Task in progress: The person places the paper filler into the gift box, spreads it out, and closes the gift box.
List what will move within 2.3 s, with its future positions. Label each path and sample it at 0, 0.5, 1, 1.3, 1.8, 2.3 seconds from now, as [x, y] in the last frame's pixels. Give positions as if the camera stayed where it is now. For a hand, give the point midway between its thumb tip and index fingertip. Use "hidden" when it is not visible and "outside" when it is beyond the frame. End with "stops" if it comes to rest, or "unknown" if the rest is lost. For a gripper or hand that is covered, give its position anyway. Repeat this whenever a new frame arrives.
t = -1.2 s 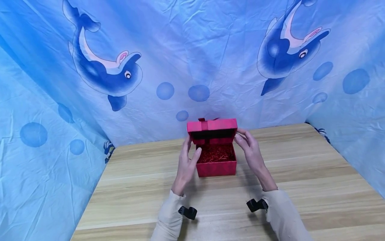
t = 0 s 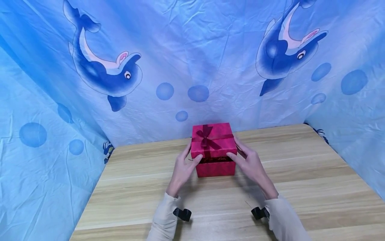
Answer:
red gift box lid with ribbon bow: [213, 140] [214, 141] [213, 144] [214, 145] [214, 147] [214, 149]
left hand: [193, 148] [193, 151] [193, 155] [194, 154] [195, 157] [196, 159]
right hand: [228, 145] [229, 148] [228, 153] [228, 153] [228, 155] [228, 157]

